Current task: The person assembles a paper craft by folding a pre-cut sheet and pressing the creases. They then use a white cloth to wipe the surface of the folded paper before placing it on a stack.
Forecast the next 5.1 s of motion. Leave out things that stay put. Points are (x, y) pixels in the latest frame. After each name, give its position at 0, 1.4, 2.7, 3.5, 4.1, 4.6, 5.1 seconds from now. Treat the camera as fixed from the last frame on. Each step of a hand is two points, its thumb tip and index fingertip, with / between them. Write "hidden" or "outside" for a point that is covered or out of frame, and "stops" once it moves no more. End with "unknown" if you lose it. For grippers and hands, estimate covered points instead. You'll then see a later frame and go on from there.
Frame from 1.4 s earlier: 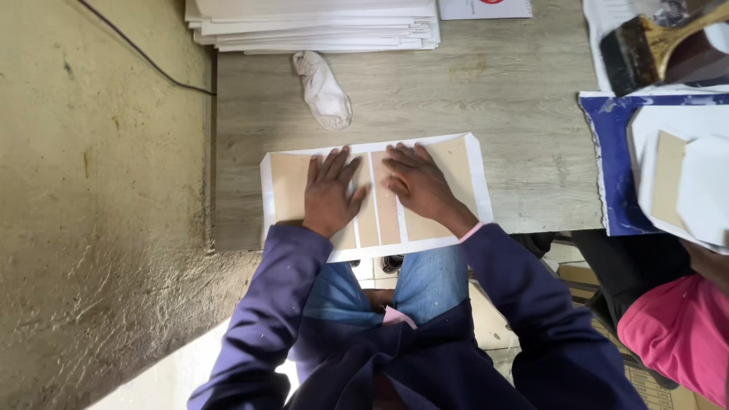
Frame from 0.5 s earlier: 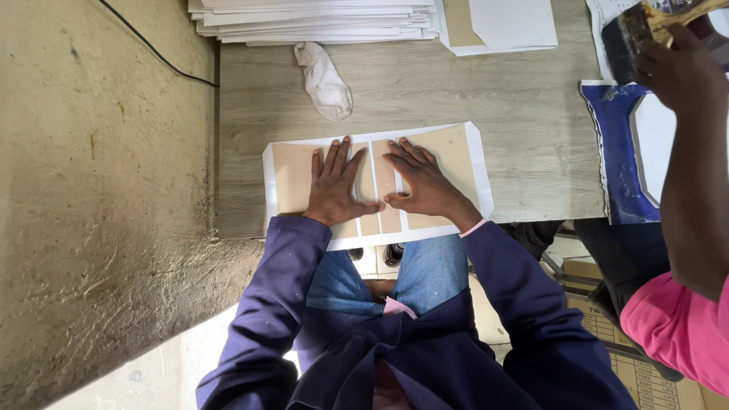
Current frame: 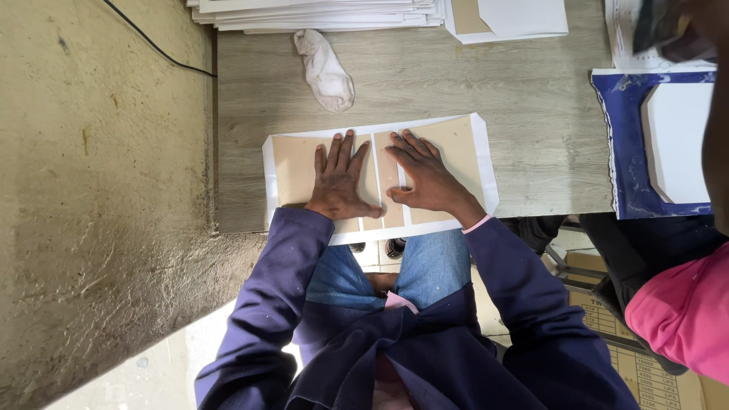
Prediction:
left hand: (383, 213)/(366, 145) (386, 212)/(367, 146) (376, 216)/(376, 215) (376, 217)/(377, 213) (385, 202)/(382, 184) stops
right hand: (389, 195)/(386, 151) (387, 195)/(387, 152) (391, 231)/(390, 223) (396, 231)/(393, 224) (417, 220)/(408, 209) (411, 220)/(406, 209) (404, 221)/(401, 215)

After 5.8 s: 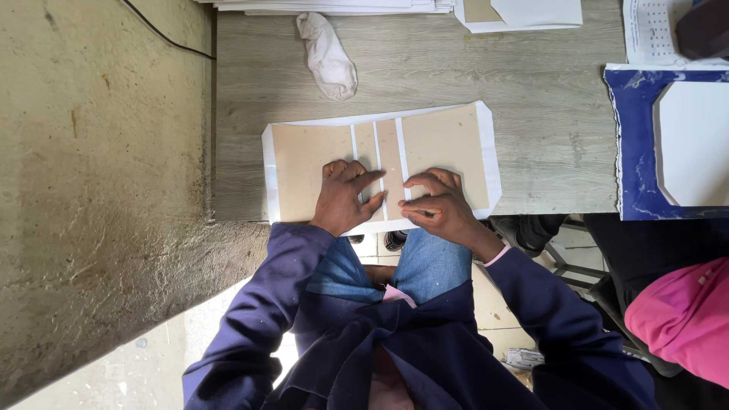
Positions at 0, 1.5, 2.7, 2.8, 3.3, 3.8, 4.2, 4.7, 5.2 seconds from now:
white paper cover with cardboard panels: (382, 171) (378, 171) (383, 175) (382, 175) (379, 176) (381, 177) (358, 210) (370, 218) (380, 151)
white cloth: (329, 57) (329, 57) (445, 71) (472, 68) (377, 77) (488, 17) (467, 22) stops
left hand: (383, 196)/(382, 176) (341, 144)/(335, 116) (314, 141)/(315, 120) (313, 140)/(314, 120) (311, 141)/(311, 124) (343, 247)/(355, 268) (295, 222)/(279, 220) (346, 247)/(309, 186) (288, 106)/(281, 95)
right hand: (403, 214)/(399, 209) (405, 151)/(398, 133) (438, 115)/(446, 110) (462, 110)/(468, 105) (390, 121)/(393, 124) (474, 72)/(479, 31) (397, 151)/(406, 133) (389, 135)/(400, 135) (460, 97)/(465, 80)

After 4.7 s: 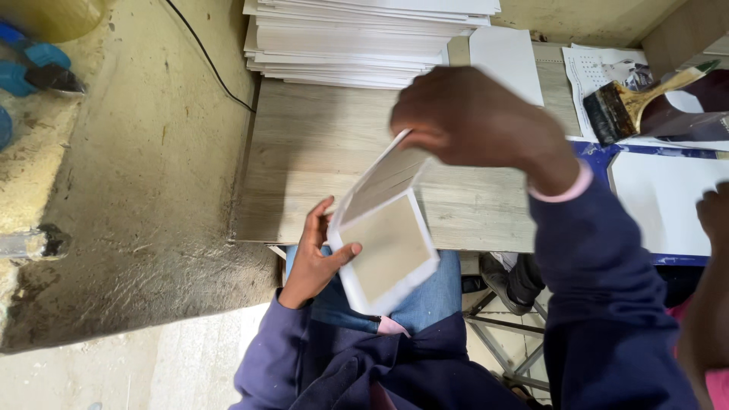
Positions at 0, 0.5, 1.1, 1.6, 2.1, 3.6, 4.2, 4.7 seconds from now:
white paper cover with cardboard panels: (382, 216) (384, 189) (384, 199) (384, 202) (383, 197) (382, 198) stops
white cloth: (455, 93) (455, 93) (455, 93) (455, 93) (455, 93) (344, 141) (424, 138) (313, 127)
left hand: (358, 246)/(331, 198) (312, 147)/(307, 138) (373, 176)/(377, 165) (371, 175)/(376, 160) (345, 166)/(344, 153) (334, 167)/(337, 153) (334, 168)/(335, 148) (337, 172)/(337, 161)
right hand: (402, 146)/(410, 147) (451, 150)/(455, 138) (378, 173)/(393, 153) (391, 179)/(396, 157) (401, 166)/(416, 147) (358, 168)/(364, 165) (438, 161)/(443, 157) (329, 149)/(329, 147)

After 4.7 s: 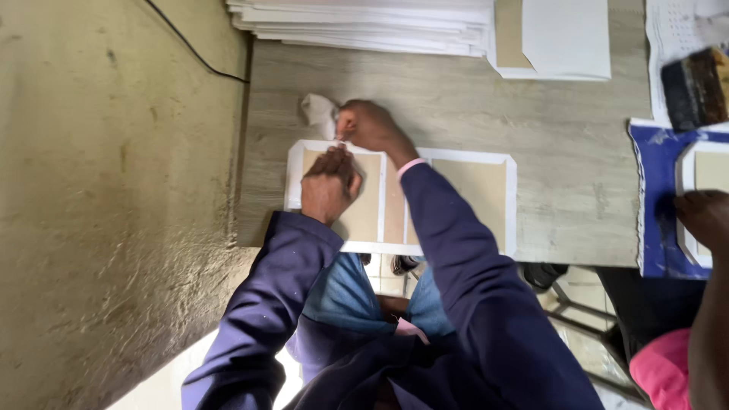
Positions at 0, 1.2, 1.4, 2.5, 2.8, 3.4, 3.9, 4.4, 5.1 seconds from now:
white paper cover with cardboard panels: (396, 200) (429, 249) (435, 238) (429, 235) (429, 235) (425, 236) (430, 239) (429, 241) (416, 237)
white cloth: (321, 114) (353, 89) (353, 89) (353, 89) (353, 89) (353, 89) (353, 89) (353, 89) (377, 93)
left hand: (350, 168)/(349, 154) (367, 145)/(369, 145) (385, 121)/(384, 124) (367, 131)/(377, 135) (373, 136)/(376, 133) (372, 135)/(375, 131) (399, 165)/(397, 138) (392, 165)/(395, 149) (399, 171)/(393, 160)
right hand: (340, 137)/(340, 134) (471, 133)/(472, 128) (485, 123)/(491, 119) (487, 120)/(484, 132) (490, 124)/(484, 134) (397, 165)/(408, 127) (393, 161)/(396, 156) (414, 162)/(455, 133) (364, 128)/(356, 120)

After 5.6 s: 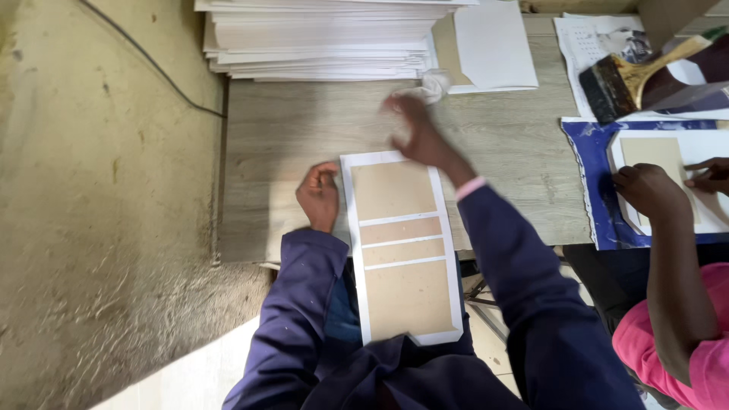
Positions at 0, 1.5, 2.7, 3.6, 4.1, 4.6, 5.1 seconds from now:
white paper cover with cardboard panels: (402, 241) (372, 235) (374, 248) (382, 249) stops
white cloth: (427, 88) (420, 97) (420, 97) (420, 97) (420, 97) (420, 97) (392, 144)
left hand: (323, 175)/(336, 168) (306, 156)/(306, 146) (302, 175)/(309, 167) (326, 174)/(332, 168) (346, 188)/(344, 172) (348, 183)/(349, 156) (349, 186)/(353, 171)
right hand: (387, 138)/(389, 98) (416, 138)/(416, 132) (417, 147)/(414, 152) (347, 181)/(355, 163) (355, 186)/(372, 167) (380, 183)/(394, 176) (383, 182)/(384, 174)

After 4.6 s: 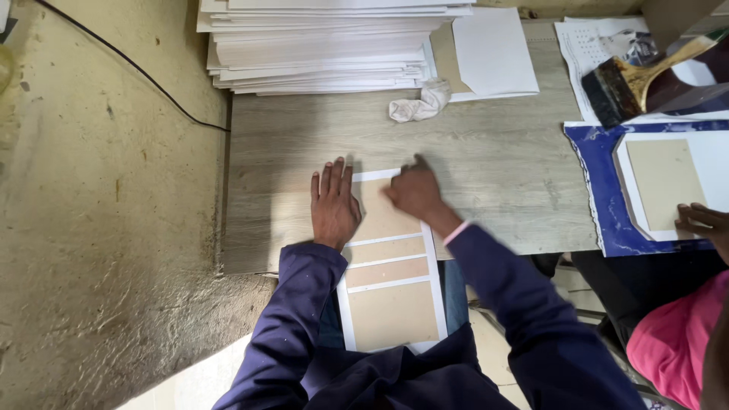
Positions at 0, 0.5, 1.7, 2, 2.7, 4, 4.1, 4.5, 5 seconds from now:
white paper cover with cardboard panels: (388, 257) (388, 255) (398, 261) (351, 145) (373, 193) (368, 193) (367, 192) (369, 197) (371, 197)
white cloth: (420, 104) (393, 153) (485, 154) (489, 158) (431, 184) (384, 217) (368, 184) (395, 223) (345, 175)
left hand: (350, 192)/(350, 166) (351, 195)/(355, 180) (365, 248)/(362, 238) (348, 193)/(331, 132) (373, 192)/(347, 165) (354, 187)/(329, 166) (354, 186)/(329, 165) (338, 189)/(318, 169) (330, 194)/(319, 172)
right hand: (382, 191)/(397, 184) (385, 190)/(386, 183) (466, 169)/(469, 163) (467, 171)/(471, 165) (405, 195)/(402, 196) (390, 229)/(387, 230) (376, 191)/(374, 191) (375, 238)/(375, 240) (348, 182)/(349, 185)

